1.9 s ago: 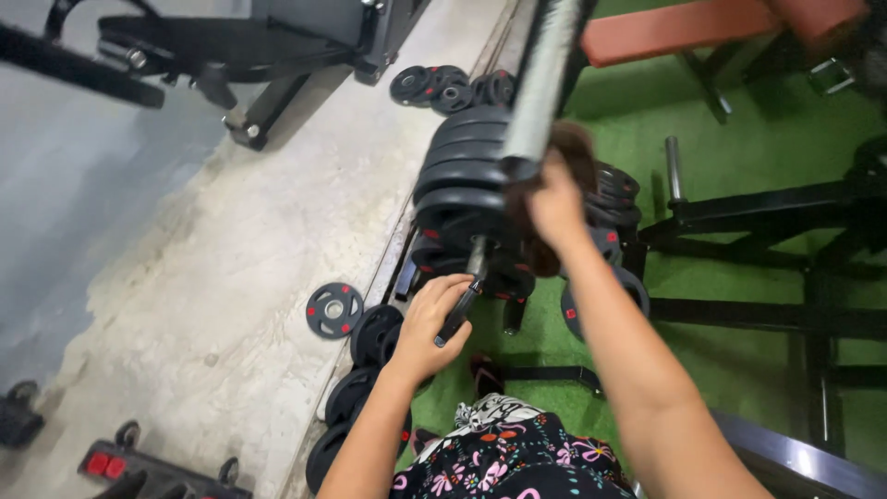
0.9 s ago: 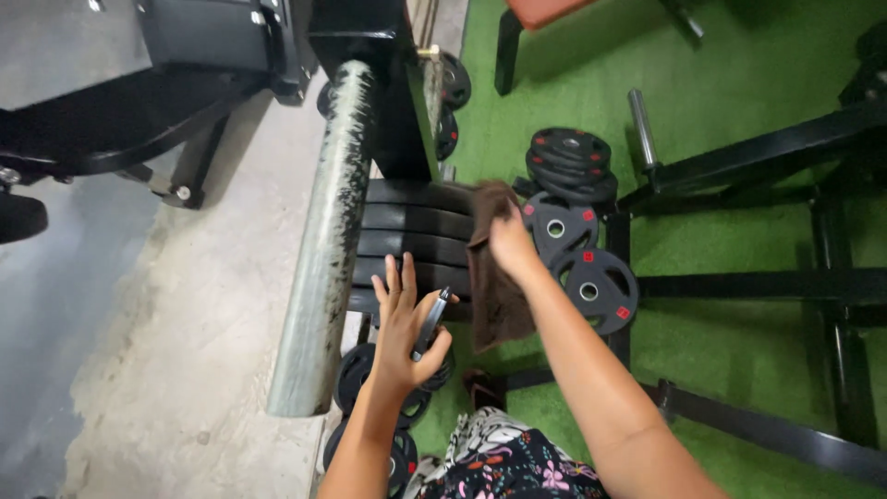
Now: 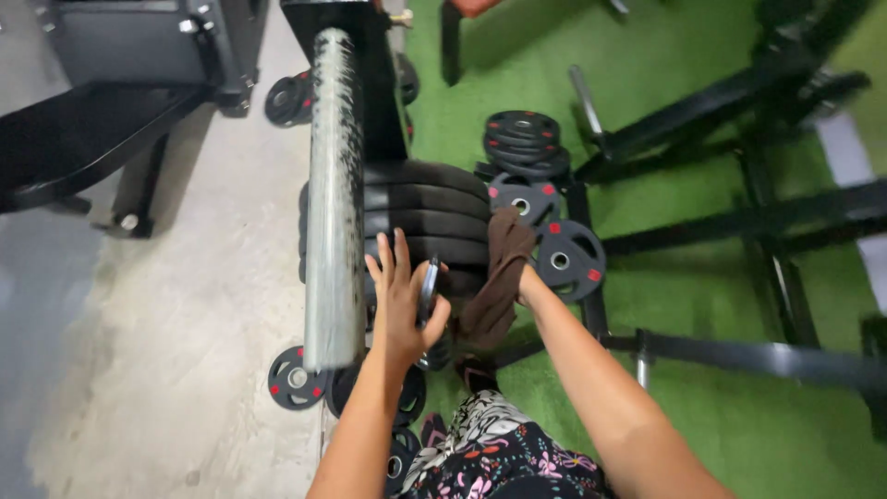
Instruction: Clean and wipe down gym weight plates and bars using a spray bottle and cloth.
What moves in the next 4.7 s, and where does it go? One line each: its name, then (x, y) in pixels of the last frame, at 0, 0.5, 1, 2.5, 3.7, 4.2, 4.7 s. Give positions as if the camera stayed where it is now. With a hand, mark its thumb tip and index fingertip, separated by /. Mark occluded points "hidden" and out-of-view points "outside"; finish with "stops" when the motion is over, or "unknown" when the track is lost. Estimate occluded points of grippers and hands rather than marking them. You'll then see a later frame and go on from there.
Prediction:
brown cloth: (499, 274) (569, 370) (568, 458) outside outside outside outside
black ribbed spray bottle: (428, 302) (482, 389) (510, 478) outside outside outside outside
left hand: (441, 302)/(438, 269) (487, 392)/(498, 359) (512, 496)/(542, 463) outside outside outside outside/(611, 493)
right hand: (491, 248)/(485, 242) (592, 388)/(577, 357) (588, 466)/(585, 438) outside outside outside outside/(714, 484)

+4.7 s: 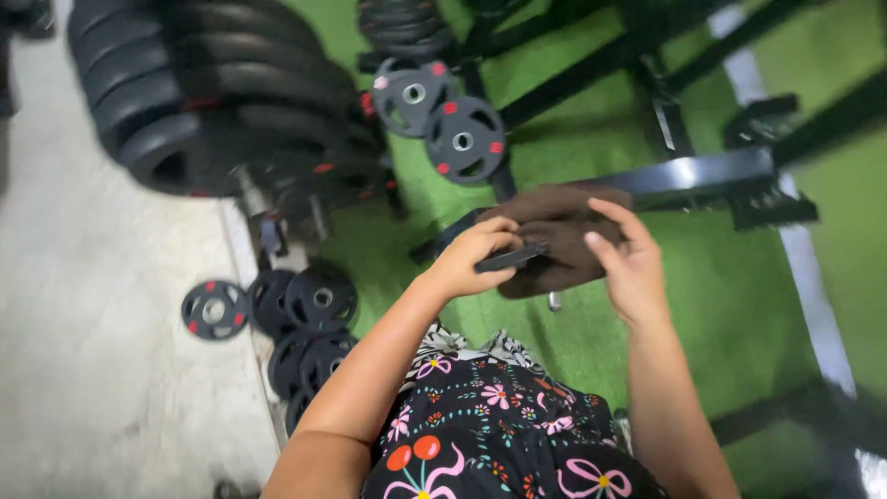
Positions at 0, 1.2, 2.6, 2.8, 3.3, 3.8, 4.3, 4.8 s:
brown cloth: (557, 236) (451, 187) hidden outside outside outside (396, 195) (489, 169)
black ribbed spray bottle: (507, 261) (379, 254) (139, 241) (146, 230) (183, 210) (230, 185) (311, 221) (431, 213)
left hand: (510, 273)/(518, 250) (394, 250)/(372, 232) (160, 237)/(121, 196) (163, 225)/(123, 185) (193, 198)/(157, 160) (246, 182)/(210, 142) (327, 225)/(327, 180) (444, 216)/(458, 182)
right hand: (585, 243)/(594, 203) (455, 126)/(434, 136) unknown

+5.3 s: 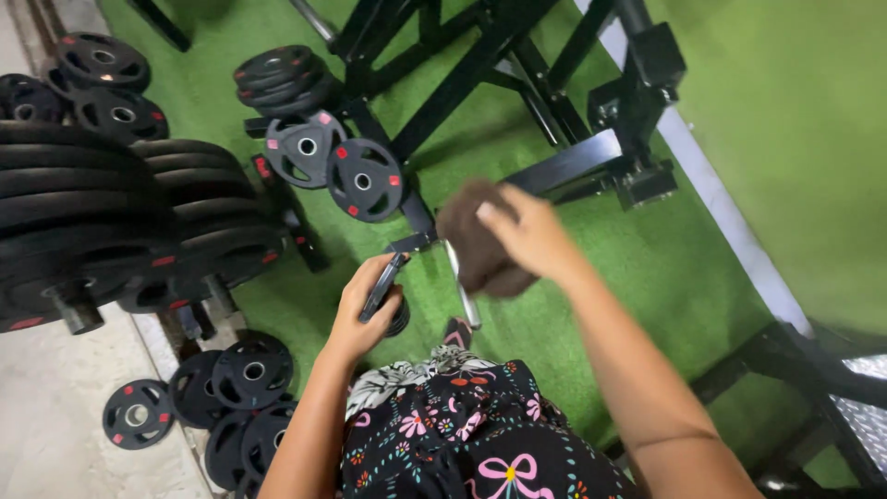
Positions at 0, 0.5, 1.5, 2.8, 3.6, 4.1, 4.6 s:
brown cloth: (481, 240) (644, 100) (644, 133) (644, 133) (644, 133) (644, 133) (706, 132)
black ribbed spray bottle: (385, 294) (467, 276) (454, 280) (370, 298) (282, 293) (442, 225) (555, 206)
left hand: (395, 293)/(400, 257) (469, 283)/(475, 249) (472, 278)/(471, 240) (402, 284)/(360, 244) (332, 308)/(288, 254) (470, 250)/(435, 189) (557, 246)/(546, 176)
right hand: (485, 210)/(497, 187) (716, 75)/(772, 62) (561, 157)/(593, 101) (385, 327)/(380, 270) (314, 340)/(338, 248) (477, 242)/(507, 180) (649, 148)/(648, 132)

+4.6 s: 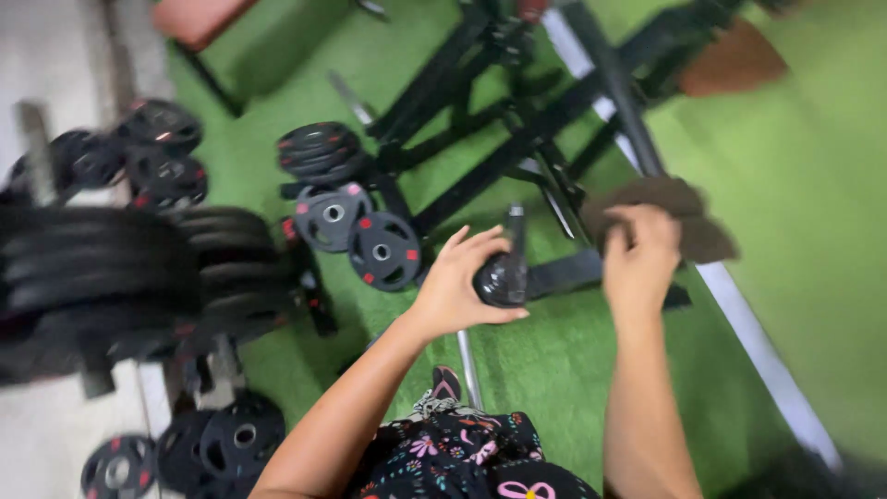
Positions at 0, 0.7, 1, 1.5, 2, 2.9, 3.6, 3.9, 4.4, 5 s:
brown cloth: (663, 218) (76, 290) outside (41, 197) (82, 212) (111, 201) (148, 225) (139, 237) stops
black ribbed spray bottle: (502, 274) (51, 327) outside outside outside outside hidden hidden hidden hidden
left hand: (518, 315)/(509, 247) (189, 307)/(115, 260) (12, 275)/outside outside outside outside (107, 267)/outside (198, 359)/(90, 381) (270, 440)/(186, 460) outside
right hand: (618, 229)/(615, 214) (208, 335)/(211, 254) (73, 315)/(67, 207) outside outside (31, 145)/outside (111, 220)/(68, 150) (161, 349)/(94, 309) (259, 439)/(209, 432) outside

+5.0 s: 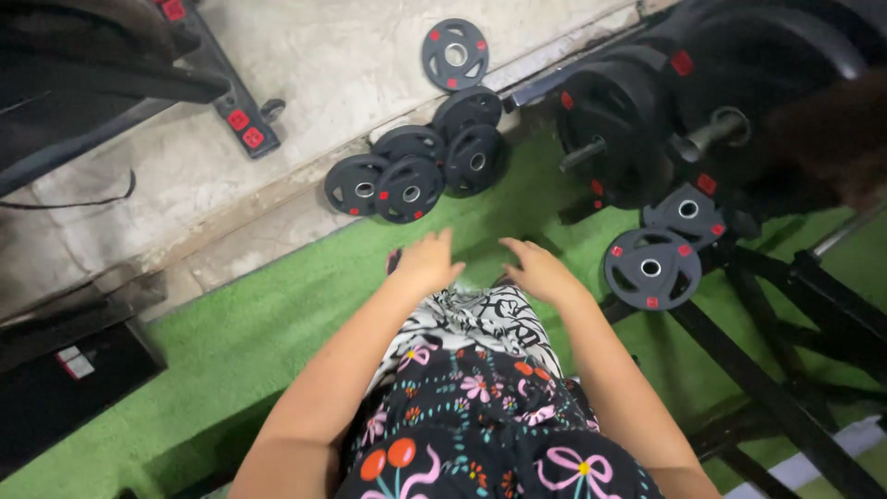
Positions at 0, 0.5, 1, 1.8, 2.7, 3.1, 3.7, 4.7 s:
black 5 kg weight plate: (409, 191) (409, 191) (409, 191) (384, 209) (410, 228) (457, 237) (560, 228) outside
left hand: (462, 269)/(448, 226) (388, 242)/(368, 222) (376, 232)/(355, 218) (369, 230)/(354, 217) (378, 244)/(371, 242) (384, 219)/(412, 226) (483, 152)/(517, 154) outside
right hand: (507, 269)/(505, 241) (452, 238)/(446, 223) (425, 203)/(421, 196) (382, 190)/(370, 173) (422, 227)/(418, 215) (475, 246)/(476, 220) (659, 288)/(657, 282) outside

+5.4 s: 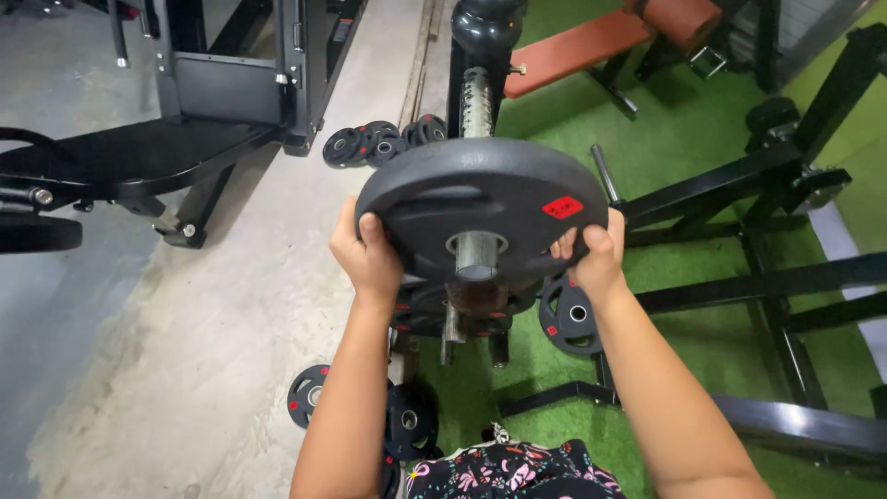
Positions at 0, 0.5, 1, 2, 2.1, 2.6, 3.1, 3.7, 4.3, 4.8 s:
brown cloth: (478, 295) (478, 295) (478, 295) (478, 295) (478, 295) (478, 295) (478, 295) (497, 256) (404, 283) (387, 235)
black ribbed spray bottle: (488, 22) (488, 22) (488, 22) outside outside (708, 205) (569, 367) (583, 391) (570, 339) (540, 374)
black 5 kg weight plate: (481, 219) (489, 186) (507, 199) (485, 176) (485, 175) (477, 184) stops
left hand: (369, 209)/(382, 202) (383, 178)/(387, 184) (499, 128)/(467, 81) (571, 81)/(528, 110) (572, 79)/(530, 107) (578, 204)/(579, 153) (552, 409)/(562, 339) (464, 257)/(426, 244) (420, 306)/(404, 277) (428, 249)/(404, 231)
right hand: (595, 230)/(571, 239) (596, 210)/(572, 220) (657, 140)/(626, 122) outside (488, 9)/outside (645, 205)/(747, 165) (553, 377)/(608, 300) (561, 365)/(555, 304) (542, 293)/(529, 260) (485, 322)/(479, 299)

